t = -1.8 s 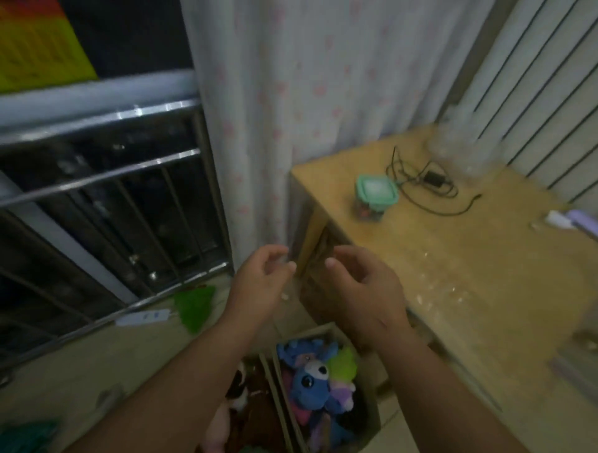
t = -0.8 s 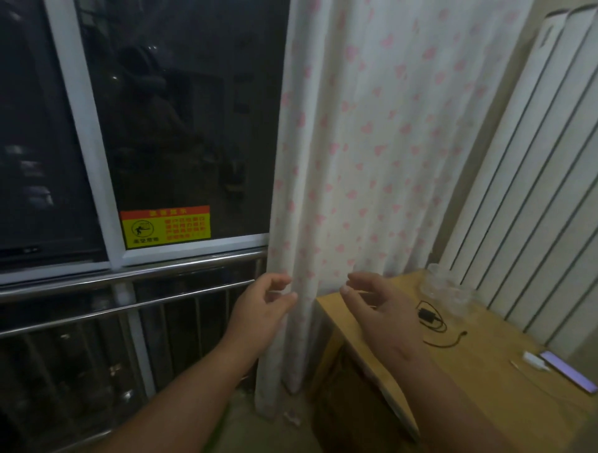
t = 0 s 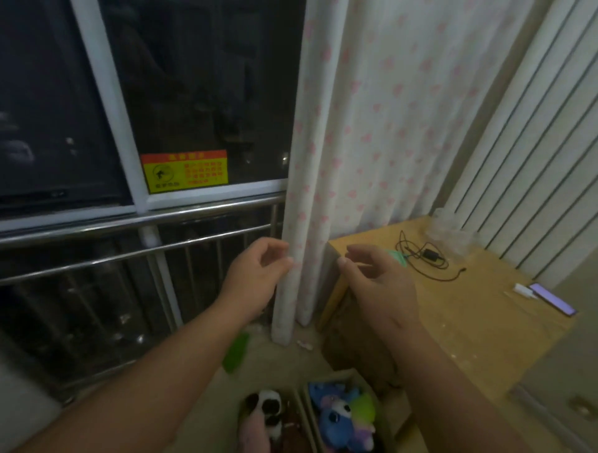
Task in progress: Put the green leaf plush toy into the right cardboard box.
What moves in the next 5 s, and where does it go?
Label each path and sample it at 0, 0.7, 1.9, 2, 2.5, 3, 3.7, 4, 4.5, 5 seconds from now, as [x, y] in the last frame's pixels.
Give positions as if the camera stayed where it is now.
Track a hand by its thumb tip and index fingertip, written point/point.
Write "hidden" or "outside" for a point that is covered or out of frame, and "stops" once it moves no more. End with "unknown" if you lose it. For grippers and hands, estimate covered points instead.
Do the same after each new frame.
green leaf plush toy: [235, 351] [235, 351] [235, 351] [235, 351] [233, 347] [235, 343] [235, 318] [240, 291] [251, 243] [243, 212]
left hand: [291, 256]/[291, 244] [202, 246]/[205, 237] [221, 325]/[223, 321] [223, 333]/[224, 330] [227, 354]/[228, 347] [228, 350]/[229, 340] [224, 326]/[227, 313] [230, 299]/[231, 285] [236, 254]/[236, 238] [223, 224]/[223, 203]
right hand: [343, 258]/[346, 245] [252, 253]/[259, 245] [232, 329]/[234, 327] [232, 338]/[233, 336] [231, 355]/[241, 352] [230, 353]/[230, 351] [226, 327]/[239, 325] [231, 299]/[245, 295] [241, 250]/[259, 244] [229, 225]/[251, 216]

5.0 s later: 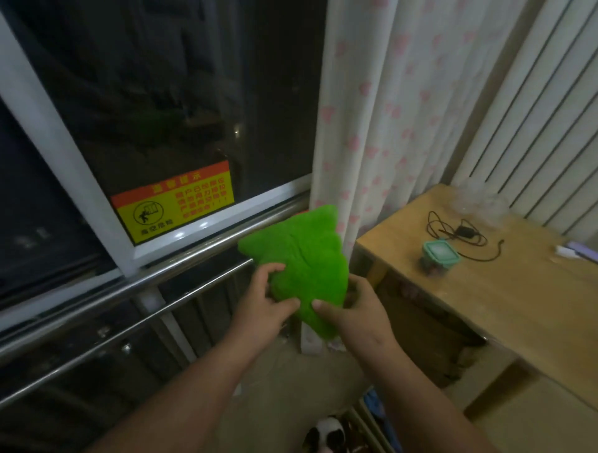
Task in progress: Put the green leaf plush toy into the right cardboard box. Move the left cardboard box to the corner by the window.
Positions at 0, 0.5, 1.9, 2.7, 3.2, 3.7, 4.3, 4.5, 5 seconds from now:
green leaf plush toy: [302, 262] [377, 350] [529, 328] [414, 405] [397, 407] [395, 403] [396, 409] stops
left hand: [298, 302]/[290, 269] [367, 407]/[355, 348] [510, 370]/[513, 345] [404, 423]/[406, 408] [390, 415]/[386, 398] [385, 410]/[381, 396] [405, 390]/[403, 379] [419, 382]/[416, 369] [379, 409]/[372, 395]
right hand: [312, 305]/[334, 279] [383, 409]/[425, 370] [533, 388]/[564, 357] [418, 424]/[426, 411] [399, 421]/[403, 403] [394, 412]/[398, 397] [420, 386]/[420, 379] [426, 379]/[425, 369] [393, 406]/[391, 397]

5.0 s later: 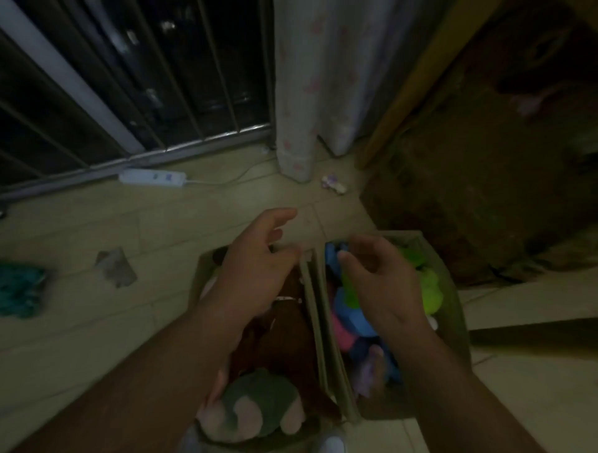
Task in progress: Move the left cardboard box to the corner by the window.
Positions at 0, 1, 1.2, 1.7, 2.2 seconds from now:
cardboard box with panda and pink plush toys: [263, 350] [253, 342] [253, 341] [209, 344] hidden
left hand: [300, 240]/[298, 208] [201, 323]/[201, 317] [196, 325]/[194, 330] [125, 330]/[133, 331] outside
right hand: [341, 251]/[348, 236] [302, 317]/[308, 307] [301, 315]/[306, 304] [285, 310]/[287, 292] outside/[2, 186]

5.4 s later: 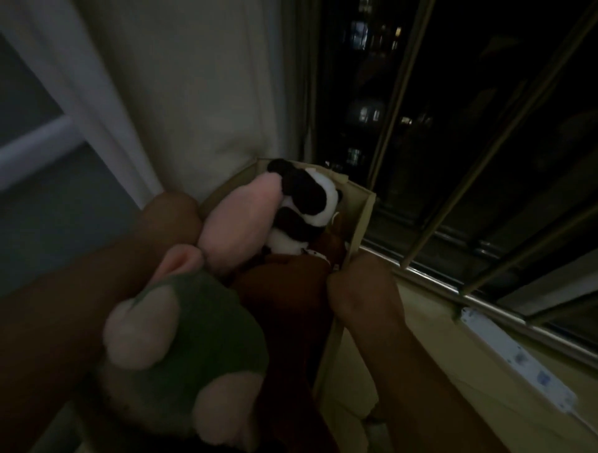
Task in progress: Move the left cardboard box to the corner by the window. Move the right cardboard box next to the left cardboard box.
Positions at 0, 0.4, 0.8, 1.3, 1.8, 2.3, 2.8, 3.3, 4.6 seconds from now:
cardboard box with panda and pink plush toys: [248, 308] [238, 304] [241, 305] [250, 286] stops
right hand: [339, 269]/[337, 275] [325, 257]/[332, 271] [341, 253]/[356, 251] [338, 234]/[344, 239] [369, 166]/[375, 158] unknown

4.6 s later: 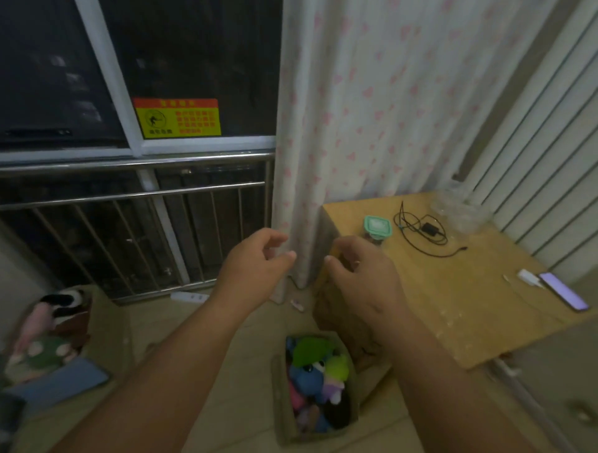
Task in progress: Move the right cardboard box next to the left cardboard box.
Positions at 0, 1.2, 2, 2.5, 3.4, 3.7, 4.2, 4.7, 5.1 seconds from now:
green leaf plush toy: [313, 350] [313, 350] [313, 350] [303, 353] [280, 262] [265, 223] [238, 185] [213, 194] [176, 192]
cardboard box with blue plush toy: [316, 385] [316, 385] [313, 382] [311, 385] [289, 314] [286, 285] [279, 266] [274, 281] [243, 284]
left hand: [293, 250]/[289, 236] [317, 360]/[317, 354] [297, 379]/[292, 375] [289, 380]/[291, 382] [256, 289]/[258, 284] [241, 257]/[241, 252] [220, 228]/[215, 226] [187, 251]/[187, 238] [151, 257]/[149, 252]
right hand: [328, 255]/[332, 240] [336, 363]/[338, 357] [337, 379]/[338, 375] [335, 380]/[336, 372] [327, 299]/[327, 291] [333, 255]/[332, 249] [339, 209]/[334, 203] [335, 215]/[324, 206] [304, 210]/[295, 204]

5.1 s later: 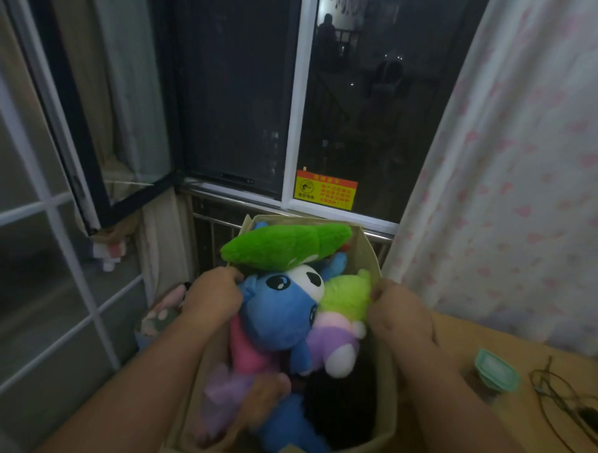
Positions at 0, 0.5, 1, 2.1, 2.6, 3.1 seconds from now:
green leaf plush toy: [285, 244] [236, 221] [233, 220] [237, 299] [232, 307] [228, 311]
cardboard box with blue plush toy: [294, 341] [234, 290] [229, 263] [233, 325] [228, 328] [225, 332]
left hand: [243, 283]/[245, 280] [195, 247]/[199, 241] [202, 238]/[207, 236] [213, 321]/[212, 321] unknown
right hand: [378, 302]/[373, 292] [295, 260]/[296, 256] [275, 243]/[277, 242] [257, 322]/[259, 319] [250, 331]/[251, 329] [244, 335]/[247, 331]

